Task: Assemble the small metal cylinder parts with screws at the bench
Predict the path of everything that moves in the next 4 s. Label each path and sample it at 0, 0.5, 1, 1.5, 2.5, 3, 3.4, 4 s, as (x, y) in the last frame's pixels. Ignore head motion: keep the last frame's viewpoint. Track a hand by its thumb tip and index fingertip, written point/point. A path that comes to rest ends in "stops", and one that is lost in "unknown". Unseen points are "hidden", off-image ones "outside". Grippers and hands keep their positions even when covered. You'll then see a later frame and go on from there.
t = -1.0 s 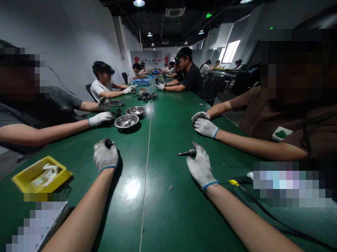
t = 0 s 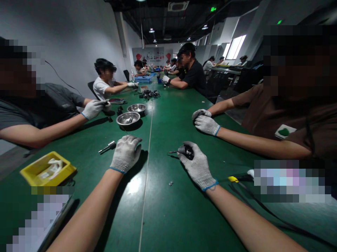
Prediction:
left hand: (139, 147)/(142, 142) (164, 178)/(171, 177) (170, 185)/(172, 183) (158, 160)/(160, 163) (165, 166)/(166, 164) (181, 195)/(171, 180) (177, 184)/(171, 180) (168, 178)/(170, 178)
right hand: (179, 153)/(182, 146) (180, 151)/(180, 145) (175, 158)/(175, 153) (176, 155)/(177, 149) (182, 149)/(182, 151) (180, 151)/(179, 151) stops

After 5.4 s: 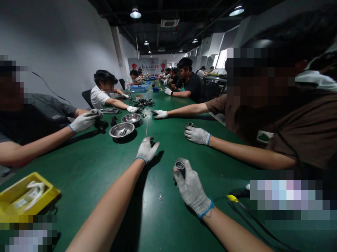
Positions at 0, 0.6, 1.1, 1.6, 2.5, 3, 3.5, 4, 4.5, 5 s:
left hand: (158, 142)/(154, 139) (160, 143)/(155, 139) (158, 140)/(152, 135) (161, 143)/(161, 137) (168, 143)/(167, 141) (169, 149)/(173, 146) (172, 194)/(175, 176) (169, 177)/(172, 178) (155, 172)/(159, 170) (157, 173)/(159, 175)
right hand: (175, 166)/(174, 163) (172, 171)/(173, 170) (171, 170)/(172, 170) (171, 169)/(172, 170) (170, 169)/(171, 170) (171, 167)/(172, 168) (177, 163)/(177, 164) (175, 163)/(175, 166) (174, 166)/(175, 165) (169, 174)/(170, 168)

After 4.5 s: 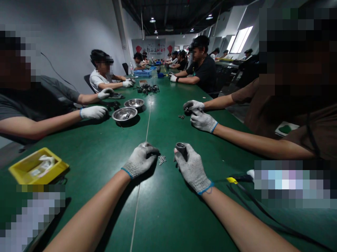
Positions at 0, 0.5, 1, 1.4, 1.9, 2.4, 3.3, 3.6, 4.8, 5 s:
dark metal cylinder with shaft: (182, 149) (176, 155) (173, 154) (173, 157) stops
left hand: (155, 155)/(160, 154) (157, 156)/(159, 158) (161, 149)/(164, 150) (171, 155)/(172, 155) (171, 156)/(172, 157) (169, 156)/(171, 158) (172, 158)/(166, 157) (172, 158)/(166, 157) (169, 155)/(169, 157) (172, 155)/(163, 156)
right hand: (175, 149)/(175, 149) (169, 157)/(170, 152) (168, 158)/(168, 149) (169, 160)/(165, 151) (169, 162)/(164, 151) (168, 161)/(164, 151) (167, 162)/(165, 150) (167, 162)/(165, 150) (168, 160)/(166, 150) (168, 159)/(166, 150)

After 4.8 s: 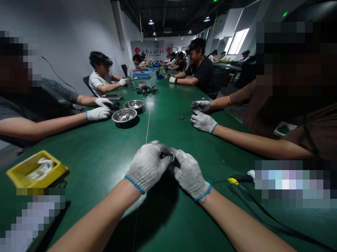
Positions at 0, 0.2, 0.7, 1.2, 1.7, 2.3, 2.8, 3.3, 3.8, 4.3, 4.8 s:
dark metal cylinder with shaft: (172, 158) (171, 159) (174, 157) (179, 156) (181, 156) (181, 160) (181, 161) (180, 163) (182, 160) stops
left hand: (169, 156)/(169, 158) (172, 156)/(164, 157) (157, 154)/(160, 154) (158, 165)/(159, 166) (160, 164)/(160, 168) (162, 165)/(163, 168) (161, 161)/(162, 163) (176, 159)/(178, 160) (173, 157)/(176, 157) (175, 158)/(179, 158) (177, 159)/(181, 160)
right hand: (169, 161)/(166, 151) (169, 161)/(166, 151) (167, 160)/(169, 152) (169, 157)/(174, 154) (174, 156)/(175, 152) (172, 160)/(177, 157) (172, 161)/(177, 157) (173, 168)/(173, 163) (173, 163)/(174, 160) (174, 164)/(173, 158) (173, 164)/(172, 158)

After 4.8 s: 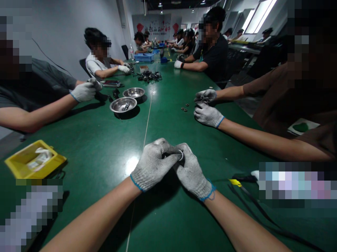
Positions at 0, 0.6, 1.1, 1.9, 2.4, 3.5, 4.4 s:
left hand: (177, 155)/(181, 156) (177, 156)/(182, 156) (176, 155)/(177, 158) (167, 146)/(167, 148) (156, 154)/(160, 154) (173, 156)/(175, 158) (176, 159)/(179, 161)
right hand: (173, 159)/(172, 153) (173, 159)/(170, 152) (173, 158)/(170, 152) (173, 154)/(176, 150) (174, 153)/(177, 150) (173, 164)/(175, 161) (175, 166)/(177, 161)

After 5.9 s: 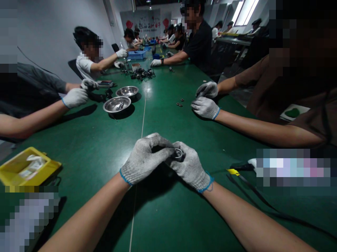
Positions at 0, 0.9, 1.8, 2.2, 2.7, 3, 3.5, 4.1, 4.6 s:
dark metal cylinder with shaft: (178, 154) (179, 163) (180, 164) (180, 163) (182, 159) (182, 159) (181, 160) (183, 161) (180, 161)
left hand: (171, 150)/(174, 151) (177, 160)/(181, 162) (176, 163)/(181, 166) (176, 162)/(180, 166) (184, 169)/(181, 164) (184, 169)/(181, 163) (182, 169)/(183, 160) (180, 170)/(184, 158) (165, 164)/(171, 156)
right hand: (163, 158)/(171, 156) (163, 165)/(162, 163) (163, 166)/(165, 168) (162, 166)/(166, 168) (164, 164)/(170, 163) (166, 164)/(170, 163) (168, 164)/(175, 165) (169, 164)/(175, 164) (169, 160)/(173, 161)

